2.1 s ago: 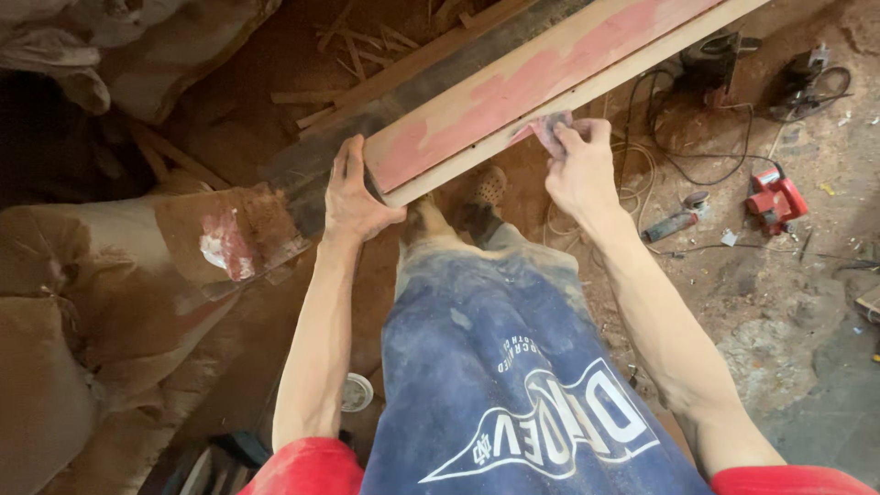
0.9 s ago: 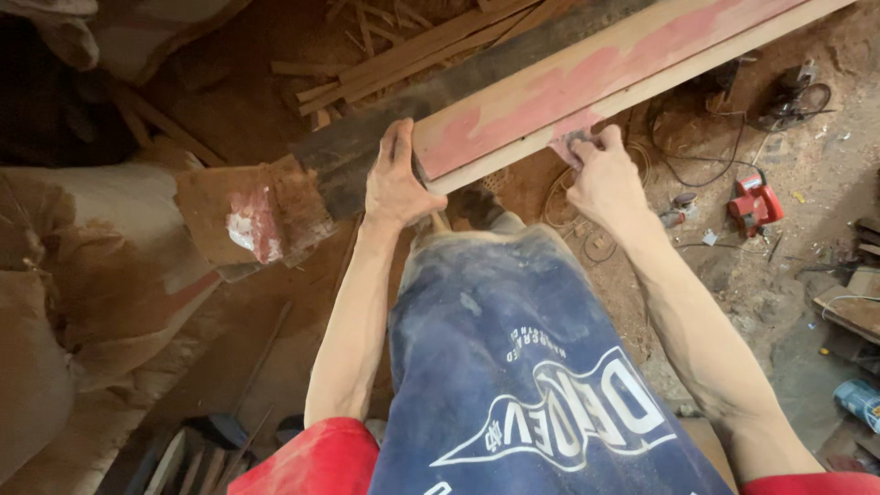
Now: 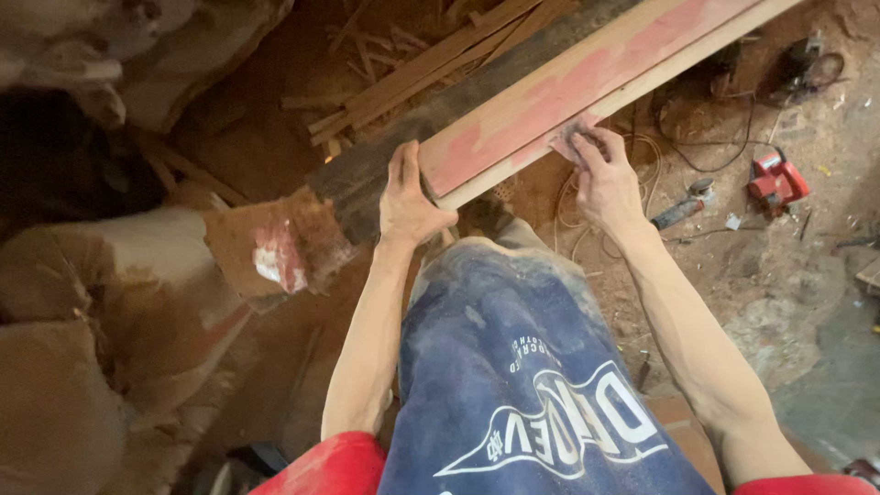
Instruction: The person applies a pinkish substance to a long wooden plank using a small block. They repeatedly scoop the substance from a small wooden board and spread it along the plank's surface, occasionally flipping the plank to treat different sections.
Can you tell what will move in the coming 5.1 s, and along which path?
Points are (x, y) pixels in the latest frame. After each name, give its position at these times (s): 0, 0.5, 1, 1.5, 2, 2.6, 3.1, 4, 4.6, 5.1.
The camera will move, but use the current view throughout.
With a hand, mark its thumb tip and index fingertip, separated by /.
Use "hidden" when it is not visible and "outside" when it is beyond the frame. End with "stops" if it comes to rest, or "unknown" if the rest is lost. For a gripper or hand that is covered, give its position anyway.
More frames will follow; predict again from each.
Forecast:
long wooden plank: (591, 83) (569, 63) (553, 83) (572, 85) (578, 83) (580, 73) (590, 79) (602, 57) (633, 47) (642, 41)
small putty scraper: (571, 139) (578, 118) (484, 191) (558, 134) (556, 141) (521, 168) (574, 123) (628, 77) (636, 101) (562, 118)
left hand: (450, 204)/(414, 140) (443, 200)/(399, 132) (437, 209)/(396, 138) (437, 207)/(399, 141) (435, 208)/(397, 141) (435, 207)/(396, 139) (442, 200)/(404, 134) (449, 203)/(408, 134) stops
right hand: (585, 168)/(573, 139) (578, 112)/(579, 111) (475, 198)/(481, 163) (566, 163)/(548, 139) (560, 171)/(545, 146) (525, 194)/(515, 167) (584, 148)/(571, 120) (638, 109)/(622, 81) (633, 104)/(625, 90) (559, 146)/(548, 124)

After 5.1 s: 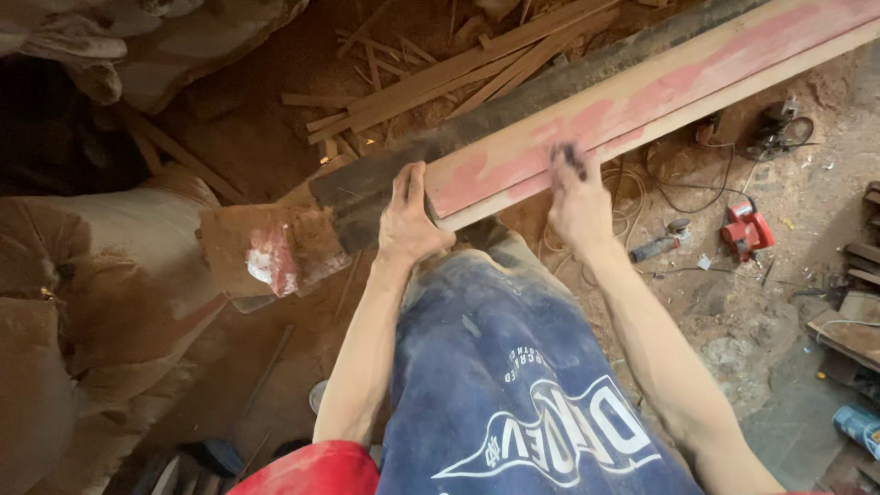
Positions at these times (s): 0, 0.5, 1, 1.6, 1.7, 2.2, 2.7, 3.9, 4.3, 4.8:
long wooden plank: (646, 96) (616, 108) (632, 118) (607, 112) (620, 107) (651, 49) (611, 51) (675, 11) (697, 1) outside
small putty scraper: (567, 159) (540, 164) (489, 195) (444, 214) (448, 207) (508, 182) (689, 55) (722, 46) outside outside
left hand: (447, 230)/(422, 163) (435, 224)/(411, 163) (446, 222)/(401, 164) (443, 222)/(402, 169) (444, 220)/(401, 170) (405, 240)/(357, 177) (533, 165)/(521, 82) (617, 59)/outside (714, 59)/outside (793, 16)/outside
right hand: (562, 186)/(553, 164) (538, 151)/(531, 166) (486, 215)/(477, 192) (449, 240)/(436, 213) (442, 231)/(430, 203) (501, 201)/(502, 175) (675, 66)/(692, 45) (724, 54)/(709, 37) outside outside

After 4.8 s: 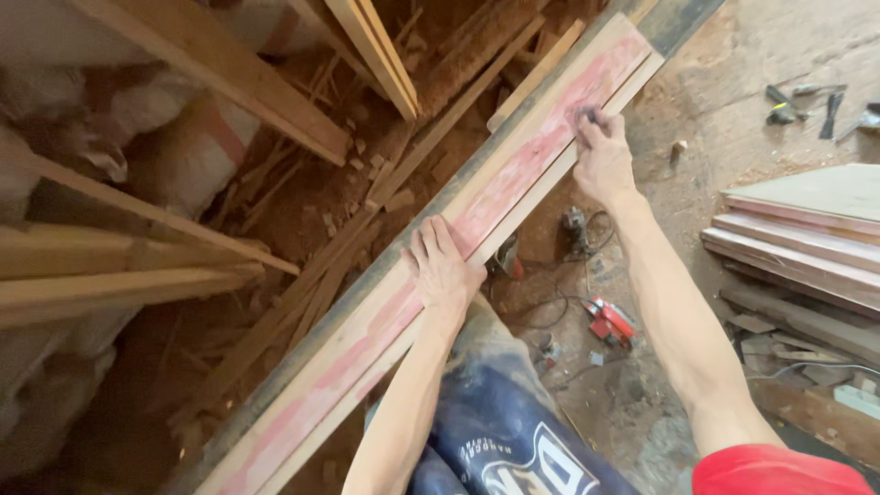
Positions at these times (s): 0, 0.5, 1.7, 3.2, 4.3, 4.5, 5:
long wooden plank: (447, 254) (455, 242) (463, 227) (367, 348) (340, 375) stops
small putty scraper: (583, 121) (581, 111) (603, 95) (394, 320) (364, 395) (278, 456) (269, 446)
left hand: (474, 265)/(434, 215) (483, 251)/(442, 205) (483, 255)/(442, 207) (341, 390)/(307, 369) (358, 414)/(318, 400) (326, 440)/(311, 446) (281, 473)/(256, 486)
right hand: (581, 145)/(577, 123) (573, 87)/(573, 102) (601, 75)/(606, 64) (404, 329)/(392, 311) (362, 407)/(358, 383) (290, 474)/(269, 449) (282, 453)/(283, 442)

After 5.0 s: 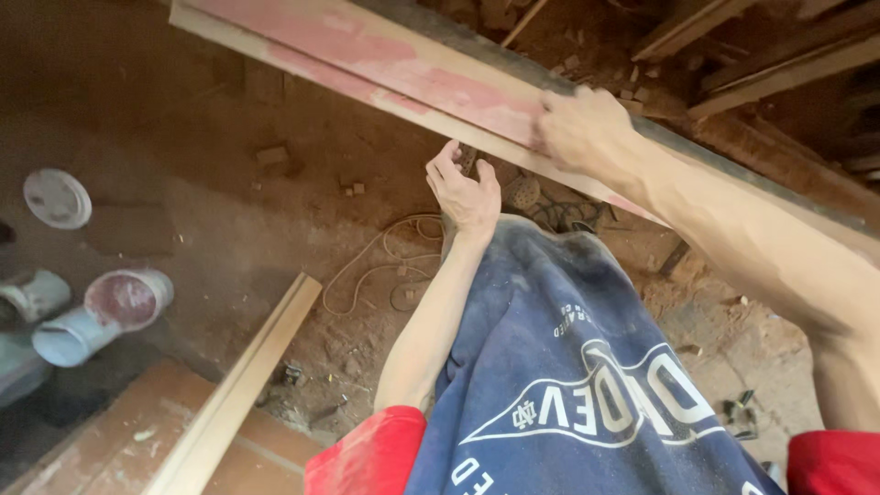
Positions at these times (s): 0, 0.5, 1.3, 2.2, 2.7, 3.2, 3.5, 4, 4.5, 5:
long wooden plank: (529, 121) (529, 121) (684, 168) (675, 172) (683, 173) (708, 162) (691, 170) (753, 189) (783, 185) (782, 184)
small putty scraper: (542, 131) (612, 160) (583, 204) (533, 178) (650, 209) (602, 182) (705, 219) (787, 275) (856, 249) (808, 233)
left hand: (480, 162)/(456, 142) (479, 158)/(464, 140) (394, 95)/(335, 88) (399, 116)/(344, 103) (408, 118)/(348, 98) (434, 97)/(365, 68) (605, 210)/(634, 140) (670, 204)/(740, 164) (708, 199)/(766, 125) (712, 194)/(777, 127)
right hand: (551, 151)/(552, 145) (604, 168)/(603, 144) (581, 209)/(595, 196) (523, 195)/(530, 163) (646, 209)/(652, 204) (602, 185)/(592, 174) (725, 210)/(713, 199) (797, 274)/(787, 264) (830, 259)/(857, 245) (770, 253)/(812, 235)

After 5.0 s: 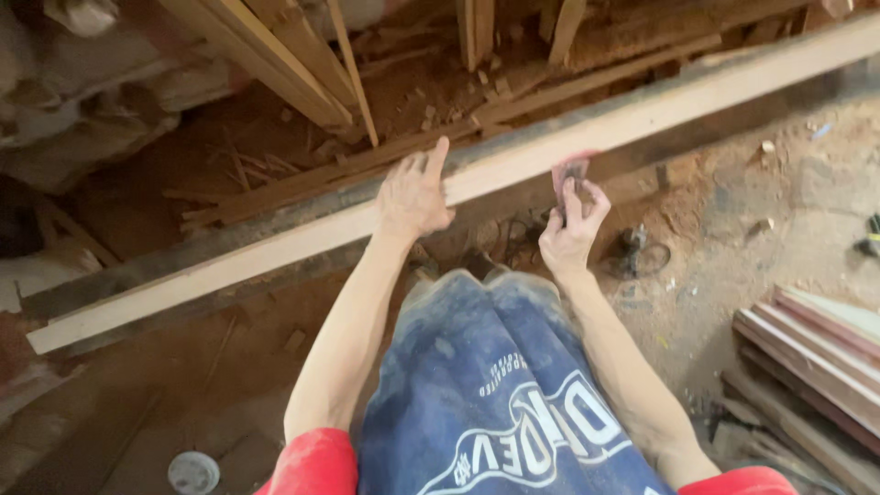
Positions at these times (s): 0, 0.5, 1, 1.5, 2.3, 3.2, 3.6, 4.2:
long wooden plank: (474, 179) (462, 173) (479, 172) (487, 175) (429, 209) (413, 211) (423, 202) (396, 199)
small putty scraper: (568, 182) (559, 161) (636, 129) (634, 133) (490, 205) (476, 199) (512, 185) (462, 192)
left hand: (448, 212)/(439, 139) (475, 201)/(452, 128) (473, 191)/(452, 136) (477, 195)/(456, 137) (362, 224)/(334, 201) (362, 217)/(338, 194) (360, 214)/(338, 192) (356, 207)/(333, 187)
right hand: (559, 214)/(567, 183) (557, 164)/(555, 157) (644, 166)/(630, 130) (637, 137)/(629, 131) (496, 233)/(487, 208) (504, 222)/(468, 194) (520, 210)/(505, 178) (455, 181)/(450, 192)

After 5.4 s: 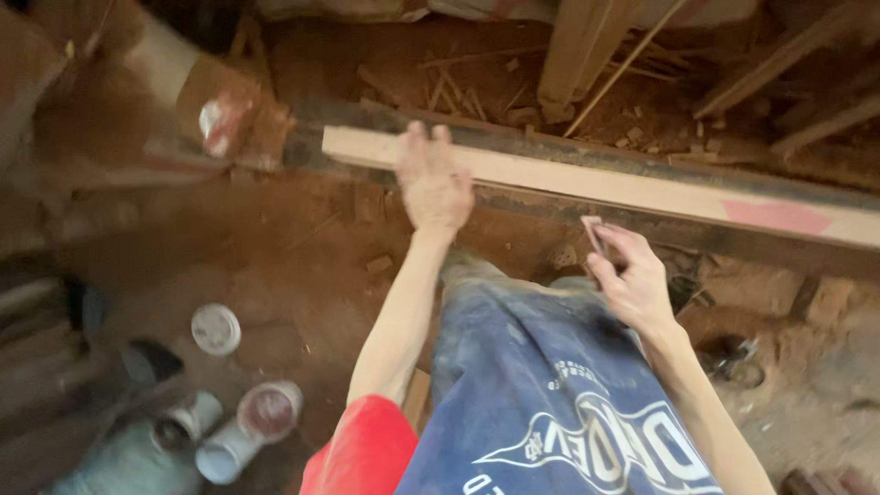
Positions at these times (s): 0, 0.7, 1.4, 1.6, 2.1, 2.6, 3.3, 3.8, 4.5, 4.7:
long wooden plank: (612, 186) (689, 181) (687, 169) (683, 174) (698, 165) (715, 163) (617, 188) (558, 184) stops
small putty scraper: (597, 239) (614, 232) (640, 201) (628, 188) (606, 124) (601, 132) (643, 147) (568, 186) (301, 170) (296, 176)
small wooden board with pink and white putty: (217, 110) (217, 110) (217, 110) (217, 110) (217, 110) (217, 110) (217, 110) (217, 110) (241, 142) (237, 139)
left hand: (465, 171)/(437, 128) (416, 138)/(415, 131) (452, 156)/(419, 136) (507, 189)/(487, 143) (523, 212)/(533, 144) (522, 213)/(532, 145) (590, 198)/(583, 203) (401, 189)/(396, 179) (272, 188)/(212, 157) (272, 199)/(231, 172)
right hand: (595, 259)/(601, 230) (608, 247)/(620, 225) (616, 198)/(653, 182) (614, 190)/(638, 178) (604, 145)/(629, 132) (596, 151)/(623, 142) (620, 160)/(647, 163) (552, 187)/(553, 186) (306, 186)/(306, 163) (301, 191)/(300, 169)

